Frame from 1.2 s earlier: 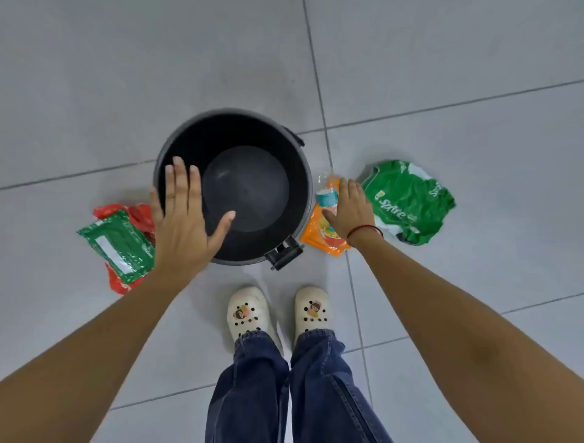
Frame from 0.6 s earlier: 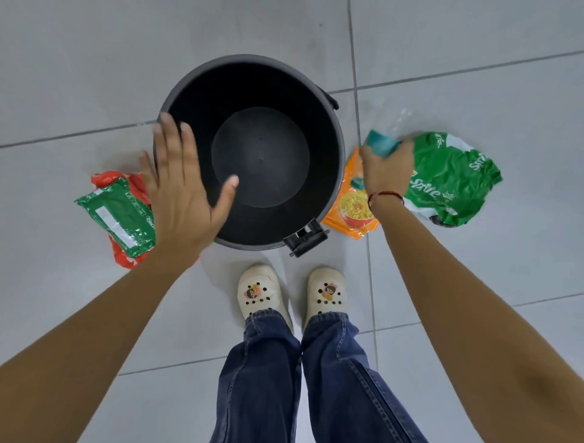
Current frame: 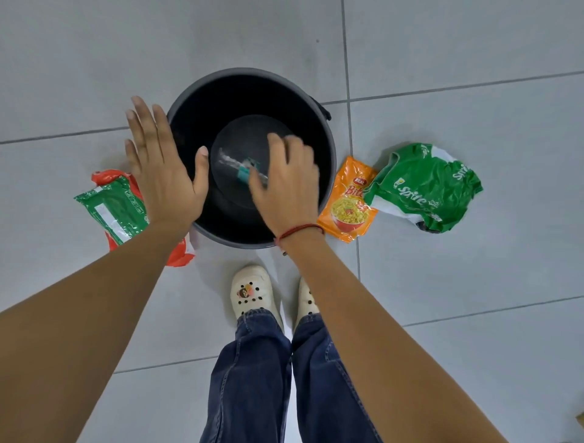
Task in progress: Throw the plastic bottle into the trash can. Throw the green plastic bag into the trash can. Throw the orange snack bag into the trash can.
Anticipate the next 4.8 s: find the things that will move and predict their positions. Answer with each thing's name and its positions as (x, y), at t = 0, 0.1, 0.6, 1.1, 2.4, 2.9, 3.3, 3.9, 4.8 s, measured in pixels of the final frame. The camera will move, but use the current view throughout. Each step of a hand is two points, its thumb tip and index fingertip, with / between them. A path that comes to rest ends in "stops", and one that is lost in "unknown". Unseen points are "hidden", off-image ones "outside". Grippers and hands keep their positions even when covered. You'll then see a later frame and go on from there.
green Sprite plastic bag: (425, 186) (425, 186) (425, 186) (405, 187) (244, 168) (194, 189) stops
orange snack bag: (350, 200) (350, 200) (350, 200) (350, 200) (350, 200) (350, 200) (325, 228) (223, 198) (212, 214)
left hand: (200, 143)/(150, 106) (200, 143)/(150, 105) (195, 140)/(148, 104) (196, 140)/(149, 104) (197, 159)/(155, 126) (197, 156)/(145, 122) (199, 156)/(146, 123) (193, 156)/(152, 124) (198, 157)/(154, 123)
right hand: (254, 169)/(272, 137) (293, 146)/(308, 122) (356, 173)/(408, 177) (370, 195)/(376, 192) (226, 194)/(229, 172) (336, 208)/(376, 213) (353, 201)/(352, 205) (288, 143)/(290, 138) (273, 131)/(296, 96)

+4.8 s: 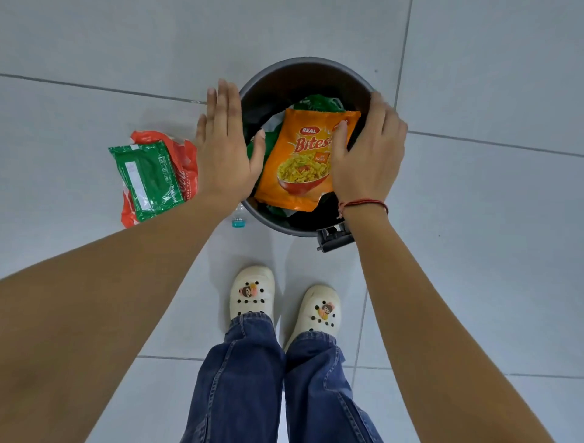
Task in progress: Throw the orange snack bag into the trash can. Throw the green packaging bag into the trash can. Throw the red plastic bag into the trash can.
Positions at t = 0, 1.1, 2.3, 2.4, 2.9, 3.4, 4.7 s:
clear plastic bottle with teal label: (238, 216) (240, 220) (300, 157) (300, 157) (300, 157) (300, 157) hidden
small green packet with white stripe: (147, 178) (147, 178) (164, 177) (159, 170) (308, 145) (296, 147) (296, 147)
red Coca-Cola plastic bag: (182, 172) (182, 172) (182, 172) (182, 172) (182, 172) (182, 172) (284, 116)
left hand: (261, 128)/(231, 85) (228, 187)/(224, 189) (194, 193)/(143, 175) (191, 184)/(138, 176) (312, 181)/(301, 127) (282, 131)/(256, 82) (333, 184)/(311, 177)
right hand: (348, 116)/(377, 91) (328, 134)/(382, 90) (346, 123)/(386, 90) (345, 123)/(384, 90) (373, 128)/(386, 93) (371, 126)/(387, 93) (374, 123)/(389, 93)

